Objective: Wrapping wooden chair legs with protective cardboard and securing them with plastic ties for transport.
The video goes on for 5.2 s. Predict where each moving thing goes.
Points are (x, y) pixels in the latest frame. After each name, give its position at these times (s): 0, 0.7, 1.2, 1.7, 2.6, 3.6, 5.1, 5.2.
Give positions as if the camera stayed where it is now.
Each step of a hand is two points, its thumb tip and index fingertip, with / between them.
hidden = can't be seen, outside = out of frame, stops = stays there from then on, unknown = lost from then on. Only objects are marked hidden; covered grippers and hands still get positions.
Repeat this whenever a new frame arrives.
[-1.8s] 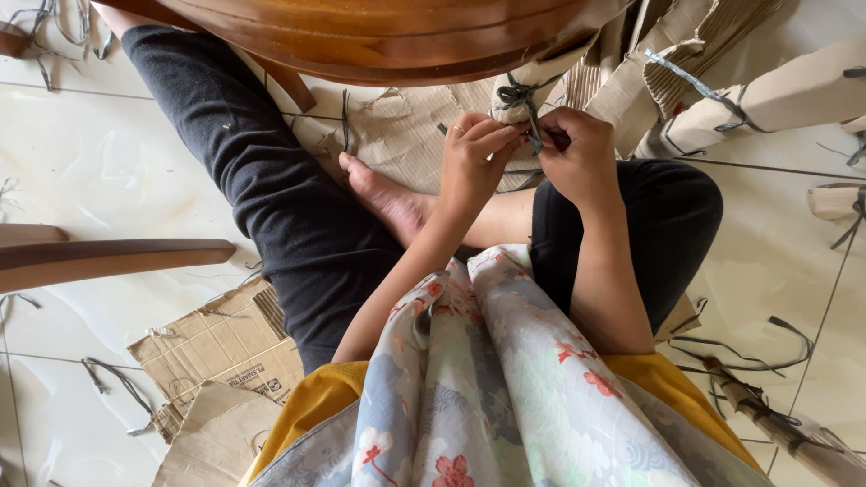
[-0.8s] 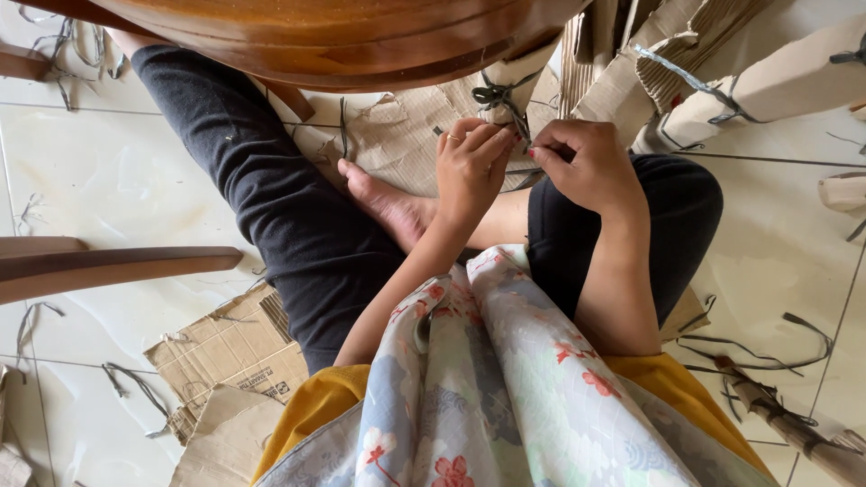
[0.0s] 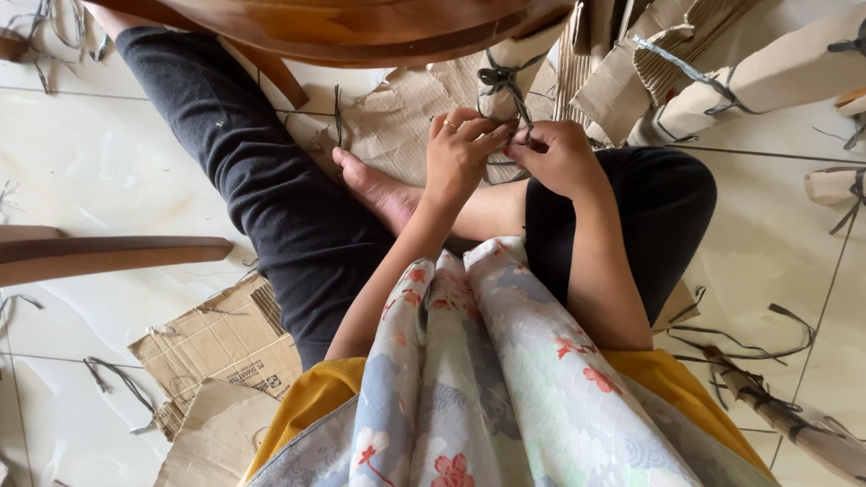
dark gray plastic tie: (520, 135) (490, 133) (481, 127) (478, 124) (462, 119) (468, 110) (476, 119) (472, 118)
left hand: (502, 134)/(509, 131) (469, 118)/(473, 114) (476, 123)/(475, 119) (476, 120)/(470, 116) (461, 132)/(468, 107) (466, 116)/(462, 90) (472, 128)/(477, 124) (466, 122)/(474, 117)
right hand: (515, 148)/(521, 158) (489, 154)/(494, 157) (472, 147)/(470, 143) (471, 149)/(475, 144) (470, 121)/(476, 114) (489, 132)/(467, 131) (484, 137)/(476, 132) (476, 134)/(468, 127)

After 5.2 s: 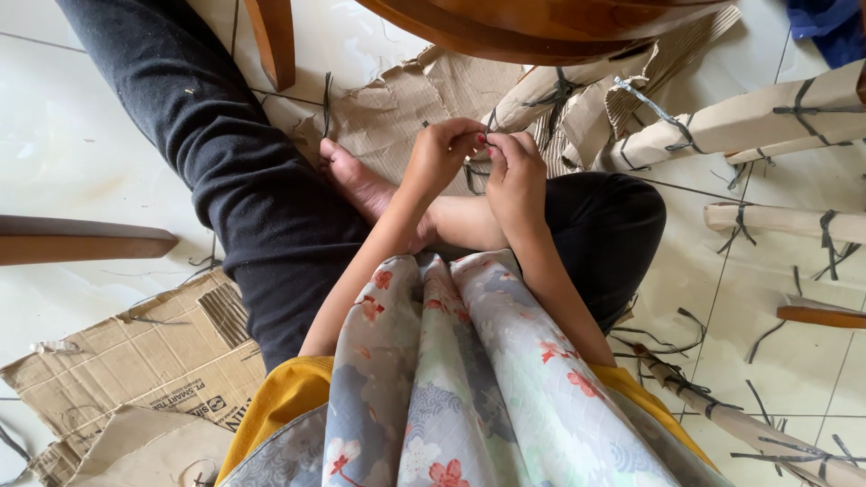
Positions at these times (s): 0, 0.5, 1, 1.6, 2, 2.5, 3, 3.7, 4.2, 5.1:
left hand: (480, 134)/(488, 130) (472, 115)/(481, 109) (480, 130)/(479, 134) (478, 123)/(483, 132) (494, 139)/(483, 122) (489, 132)/(489, 134) (477, 117)/(487, 136) (478, 113)/(487, 135) (475, 114)/(485, 129) (468, 117)/(473, 138)
right hand: (494, 146)/(487, 138) (531, 142)/(516, 138) (524, 149)/(520, 146) (503, 145)/(532, 134) (506, 135)/(534, 129) (507, 137)/(515, 142) (473, 153)/(471, 159) (501, 132)/(512, 132) (498, 133)/(514, 134) (492, 135)/(510, 132)

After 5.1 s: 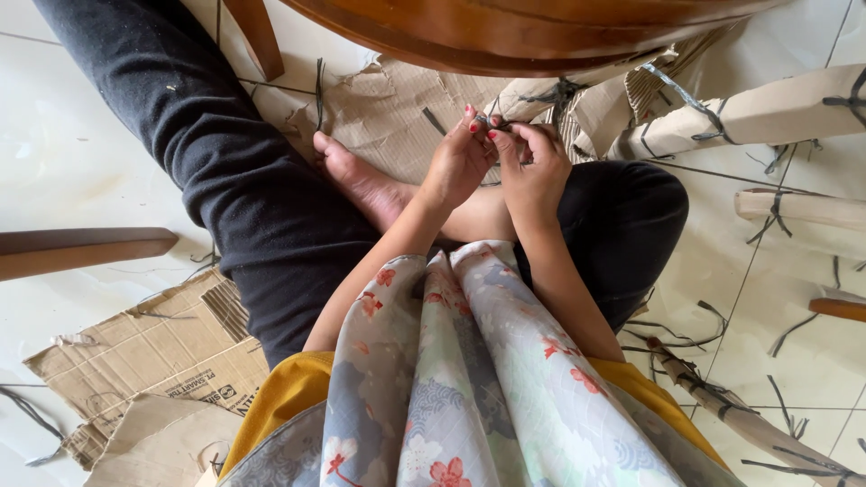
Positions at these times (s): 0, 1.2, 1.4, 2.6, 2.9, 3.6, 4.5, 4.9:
dark gray plastic tie: (490, 122) (489, 117) (489, 117) (498, 116) (496, 111) (516, 118) (513, 117) (507, 113)
left hand: (467, 107)/(472, 130) (472, 104)/(477, 127) (471, 104)/(476, 127) (457, 94)/(476, 113) (466, 96)/(484, 111) (499, 121)/(510, 116) (497, 118)/(503, 125) (496, 118)/(499, 121)
right hand: (491, 129)/(512, 125) (492, 124)/(503, 121) (490, 126)/(500, 123) (525, 129)/(527, 145) (518, 123)/(519, 131) (509, 137)/(515, 148) (520, 158)/(537, 142) (509, 122)/(505, 119)

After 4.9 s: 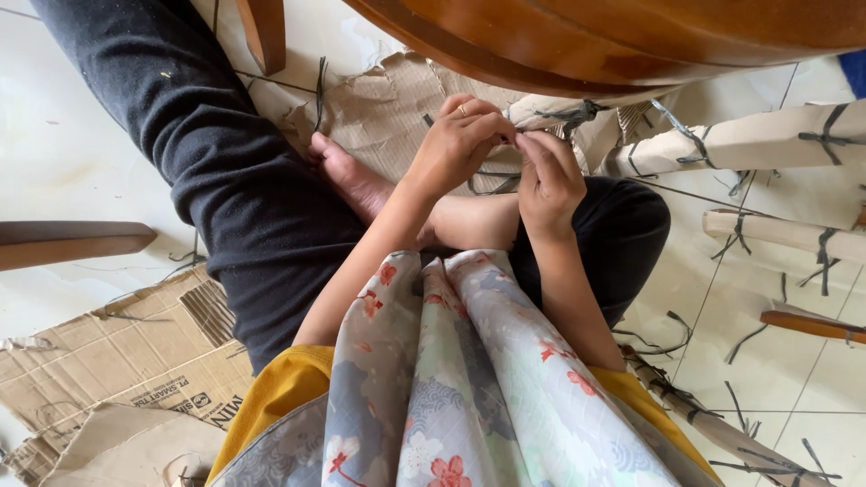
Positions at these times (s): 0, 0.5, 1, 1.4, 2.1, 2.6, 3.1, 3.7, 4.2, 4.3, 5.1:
dark gray plastic tie: (520, 129) (515, 130) (512, 121) (507, 119) (502, 127) (505, 124) (504, 124) (506, 128) (505, 129) (502, 131) (514, 128)
left hand: (507, 133)/(510, 136) (506, 127)/(509, 121) (515, 125)/(510, 117) (500, 121)/(506, 111) (500, 139)/(499, 119) (499, 132)/(488, 118) (503, 132)/(488, 122) (504, 135)/(482, 109) (500, 140)/(475, 112) (501, 139)/(478, 116) (506, 136)/(486, 112)

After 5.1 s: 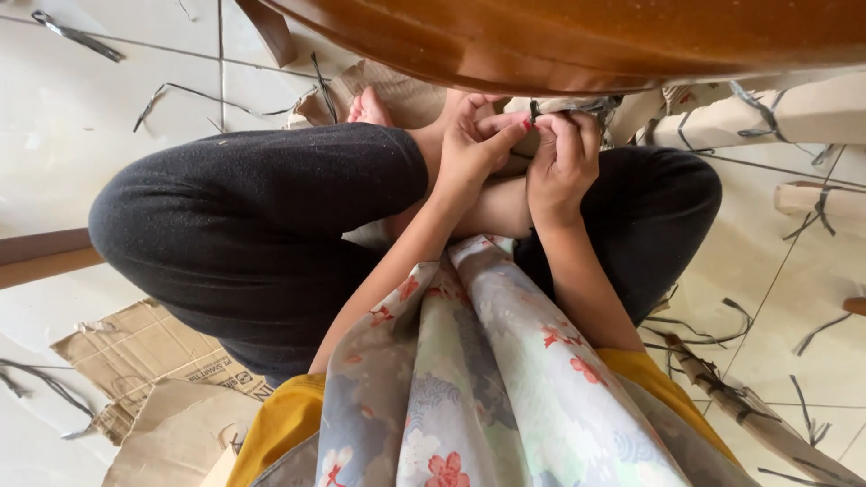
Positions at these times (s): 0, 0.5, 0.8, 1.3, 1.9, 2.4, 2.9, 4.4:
left hand: (525, 121)/(503, 95) (522, 116)/(495, 92) (524, 118)/(497, 96) (527, 123)/(496, 109) (525, 126)/(523, 112) (529, 127)/(518, 111) (526, 129)/(504, 120) (487, 119)/(483, 106)
right hand: (543, 118)/(543, 119) (545, 121)/(551, 119) (541, 120)/(547, 115) (545, 121)/(548, 117) (541, 122)/(553, 121) (543, 124)/(544, 120) (538, 129)/(541, 125) (530, 163)/(541, 144)

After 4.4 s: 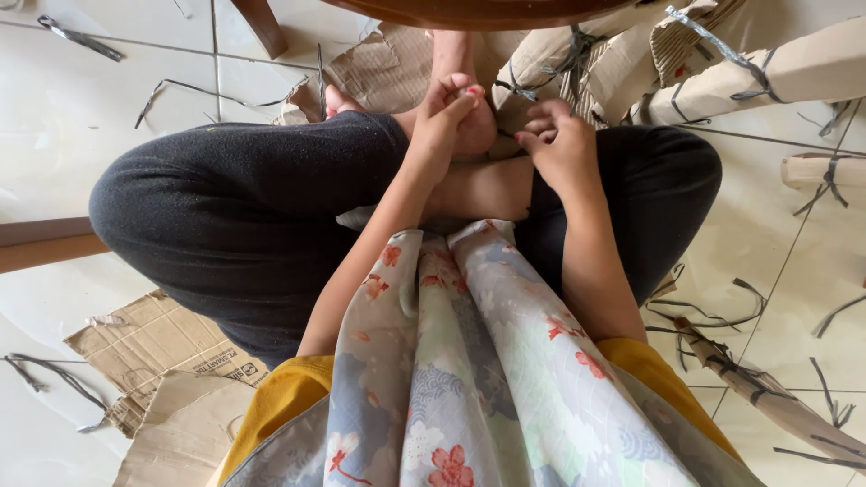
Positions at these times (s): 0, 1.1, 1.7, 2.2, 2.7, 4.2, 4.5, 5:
dark gray plastic tie: (505, 135) (517, 133) (527, 113) (563, 161) (552, 221) (558, 108) (488, 81) (516, 110)
left hand: (472, 95)/(468, 82) (485, 137)/(490, 129) (470, 124)/(474, 126) (395, 84)/(356, 94) (418, 213)/(397, 213) (484, 67)/(499, 59) (451, 90)/(467, 101) (509, 101)/(503, 107)
right hand: (519, 138)/(529, 118) (538, 146)/(540, 133) (536, 136)/(541, 130) (546, 128)/(548, 128) (556, 134)/(552, 127) (553, 77)/(568, 57) (545, 76)/(562, 68) (520, 102)/(526, 98)

